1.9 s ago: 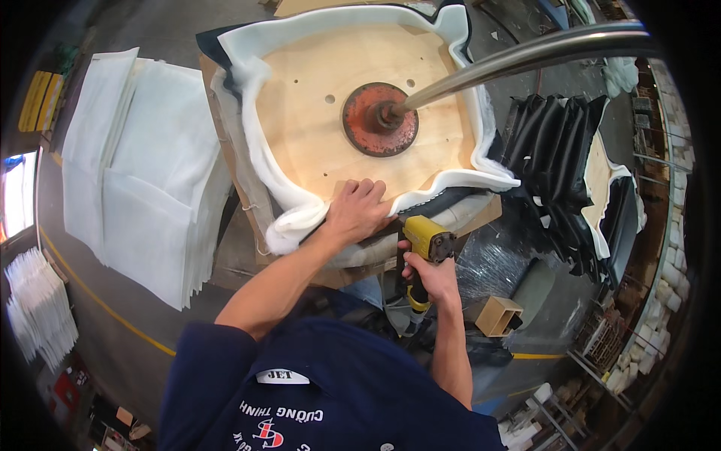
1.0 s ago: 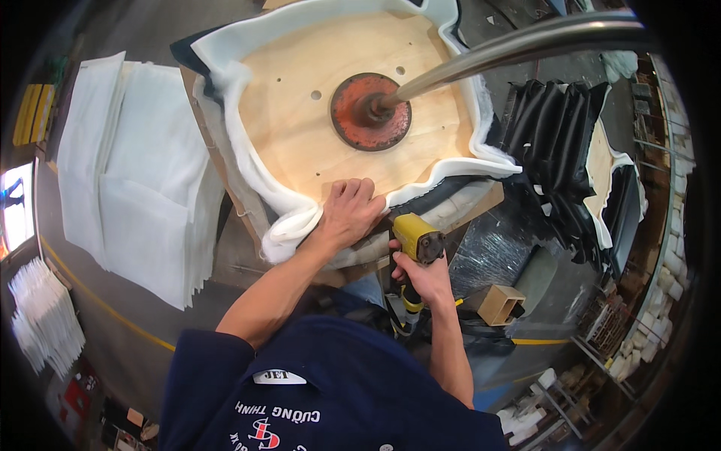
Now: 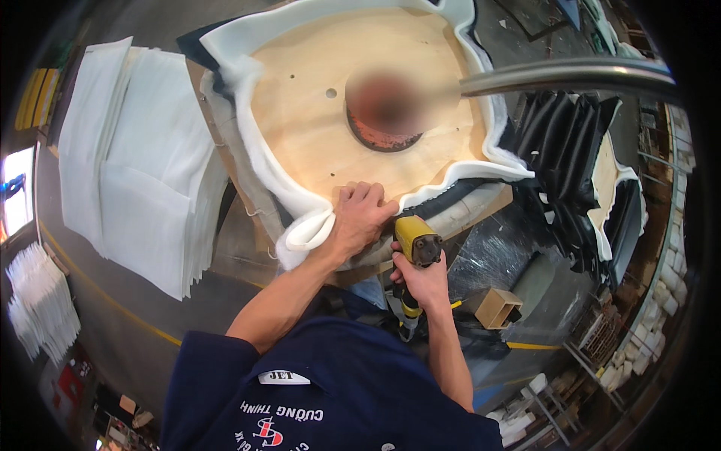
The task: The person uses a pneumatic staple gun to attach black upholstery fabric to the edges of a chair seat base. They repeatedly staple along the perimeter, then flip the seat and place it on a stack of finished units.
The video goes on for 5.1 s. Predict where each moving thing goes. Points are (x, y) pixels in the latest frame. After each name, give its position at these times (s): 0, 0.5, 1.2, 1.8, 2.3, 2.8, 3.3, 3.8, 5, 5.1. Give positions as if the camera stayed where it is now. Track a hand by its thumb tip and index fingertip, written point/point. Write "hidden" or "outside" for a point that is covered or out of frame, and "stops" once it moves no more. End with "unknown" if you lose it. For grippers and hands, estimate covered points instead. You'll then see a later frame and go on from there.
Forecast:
yellow pneumatic staple gun: (416, 250) (419, 254) (424, 248) (413, 258) (415, 254) (424, 287) (435, 317) (449, 333) (483, 403) (483, 400)
plywood chair seat with foam and black fabric: (365, 113) (365, 113) (365, 113) (365, 113) (365, 113) (368, 109) (389, 125) (399, 106) stops
left hand: (386, 216)/(391, 209) (383, 228)/(390, 174) (388, 224)/(399, 176) (382, 225)/(398, 180) (385, 226)/(402, 181) (355, 202)/(361, 163) (384, 242)/(398, 229) (438, 283)/(446, 276) (482, 385)/(478, 381) (480, 358)/(477, 354)
right hand: (396, 253)/(406, 226) (398, 260)/(412, 225) (401, 249)/(406, 232) (392, 264)/(409, 228) (394, 258)/(411, 224) (404, 291)/(428, 258) (417, 321)/(446, 296) (433, 334)/(465, 314) (479, 416)/(495, 404) (480, 410)/(491, 403)

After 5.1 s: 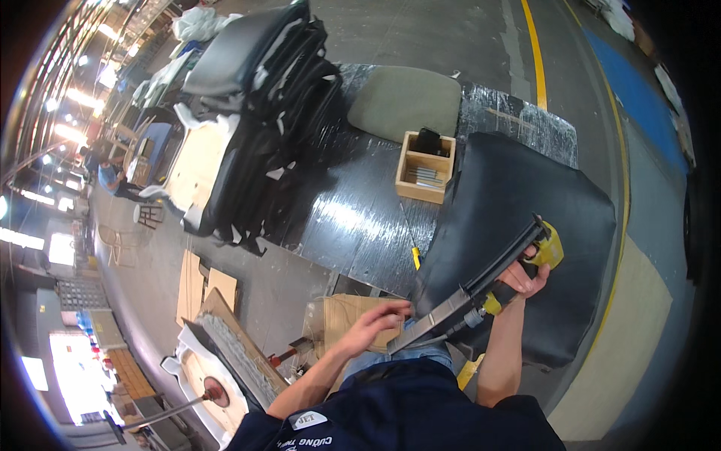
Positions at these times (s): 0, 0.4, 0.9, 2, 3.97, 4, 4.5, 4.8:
yellow pneumatic staple gun: (513, 275) (487, 177) (488, 164) (430, 283) (249, 406) (249, 406) (240, 411) (241, 415)
strip of metal staples: hidden hidden hidden (247, 400) (233, 425) (233, 426) (227, 423) (226, 426)
left hand: (394, 317)/(406, 305) (394, 222)/(396, 223) (427, 191)/(425, 193) (246, 401)/(247, 401) (229, 423)/(227, 420) (230, 424)/(227, 420) (225, 420)/(224, 417) (223, 422)/(224, 420)
right hand: (547, 266)/(533, 238) (509, 171)/(490, 147) (503, 178)/(472, 148) (450, 258)/(424, 255) (251, 412)/(225, 379) (252, 411)/(226, 379) (241, 416)/(217, 383) (243, 422)/(218, 387)

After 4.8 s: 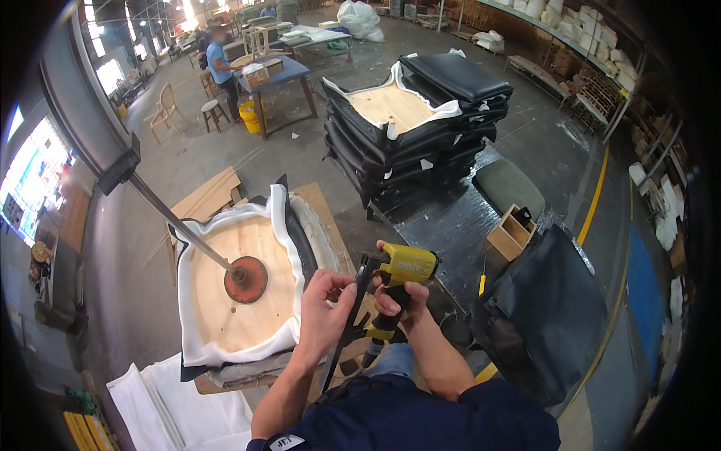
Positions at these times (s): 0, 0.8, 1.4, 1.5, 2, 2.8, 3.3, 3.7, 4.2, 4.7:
yellow pneumatic staple gun: (392, 285) (391, 292) (416, 281) (409, 281) (377, 296) (380, 318) (361, 313) (345, 306) (327, 309) (323, 309)
plywood chair seat with foam and black fabric: (239, 282) (239, 282) (239, 282) (239, 282) (239, 282) (241, 289) (248, 291) stops
left hand: (352, 285)/(351, 284) (339, 303)/(342, 288) (276, 341)/(309, 312) (284, 346)/(315, 317) (306, 337)/(316, 286) (270, 333)/(263, 324) (256, 328)/(248, 319) (316, 319)/(285, 291) stops
right hand: (411, 286)/(380, 243) (416, 291)/(385, 245) (454, 268)/(424, 249) (456, 260)/(425, 242) (416, 281)/(384, 248) (375, 338)/(362, 300) (354, 330)/(345, 294) (335, 320)/(332, 290) (318, 323)/(315, 302) (314, 324)/(314, 305)

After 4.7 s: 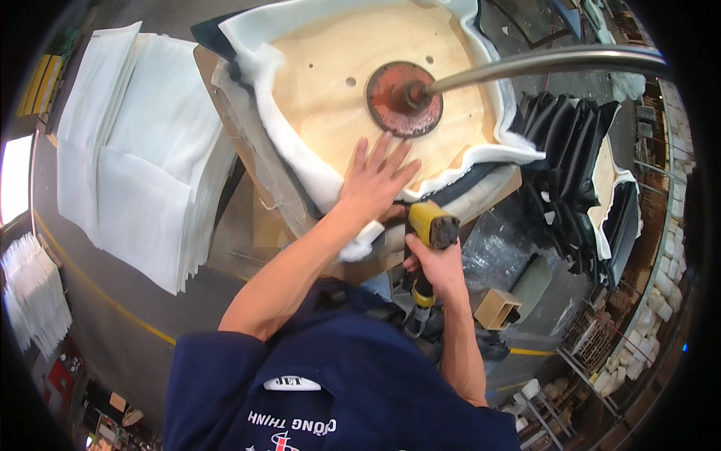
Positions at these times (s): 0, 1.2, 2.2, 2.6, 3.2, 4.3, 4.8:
yellow pneumatic staple gun: (430, 236) (440, 236) (427, 305) (437, 295) (458, 288) (456, 242) (462, 250)
left hand: (398, 211)/(416, 161) (403, 210)/(422, 163) (305, 182)/(309, 150) (333, 181)/(327, 154) (354, 230)/(361, 188) (423, 207)/(417, 190) (417, 202)/(415, 186)
right hand: (409, 238)/(422, 211) (419, 241)/(434, 207) (410, 308)/(435, 284) (425, 304)/(444, 276) (443, 294)/(465, 272) (439, 248)/(456, 219) (445, 259)/(457, 221)

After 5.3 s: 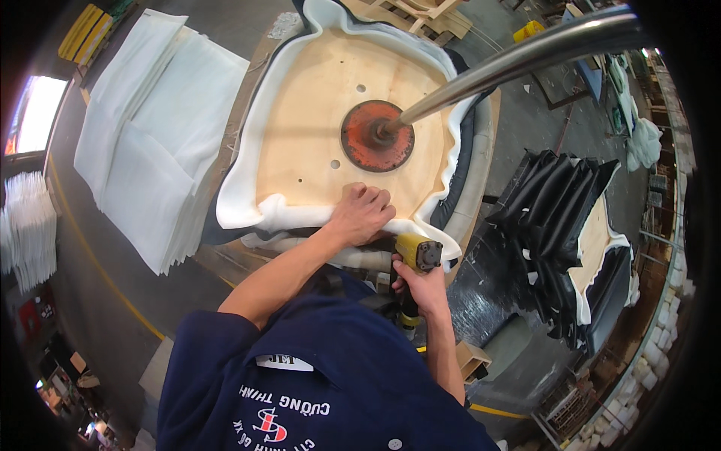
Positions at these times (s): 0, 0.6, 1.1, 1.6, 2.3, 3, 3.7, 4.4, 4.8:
yellow pneumatic staple gun: (416, 262) (416, 260) (420, 253) (391, 273) (379, 288) (376, 273) (372, 269) (435, 261) (430, 253)
left hand: (381, 231)/(385, 212) (388, 232)/(389, 214) (391, 222)/(398, 206) (330, 252)/(322, 225) (343, 248)/(347, 233) (348, 246)/(349, 218) (349, 246)/(350, 219) (354, 264)/(391, 254) (369, 254)/(395, 242)
right hand: (396, 264)/(398, 254) (395, 262)/(398, 253) (403, 251)/(414, 233) (375, 276)/(400, 245) (359, 285)/(377, 258) (356, 265)/(360, 262) (350, 264)/(359, 257) (420, 252)/(422, 250) (411, 247)/(415, 245)

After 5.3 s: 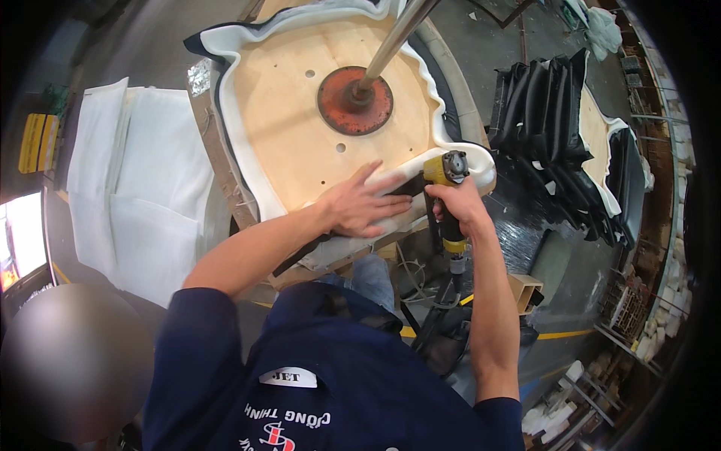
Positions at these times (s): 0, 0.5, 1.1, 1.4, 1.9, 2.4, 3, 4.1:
yellow pneumatic staple gun: (445, 186) (438, 196) (441, 202) (436, 199) (431, 203) (436, 197) (427, 198) (424, 212)
left hand: (381, 240)/(408, 215) (383, 236)/(406, 207) (386, 235)/(410, 204) (389, 234)/(411, 204) (390, 232)/(409, 203) (399, 238)/(411, 206) (385, 239)/(402, 205) (388, 242)/(401, 209)
right hand: (428, 187)/(431, 188) (420, 199)/(422, 197) (421, 203)/(425, 200) (416, 202)/(421, 198) (412, 206)/(414, 202) (416, 201)/(419, 197) (410, 204)/(412, 202) (405, 218)/(405, 208)

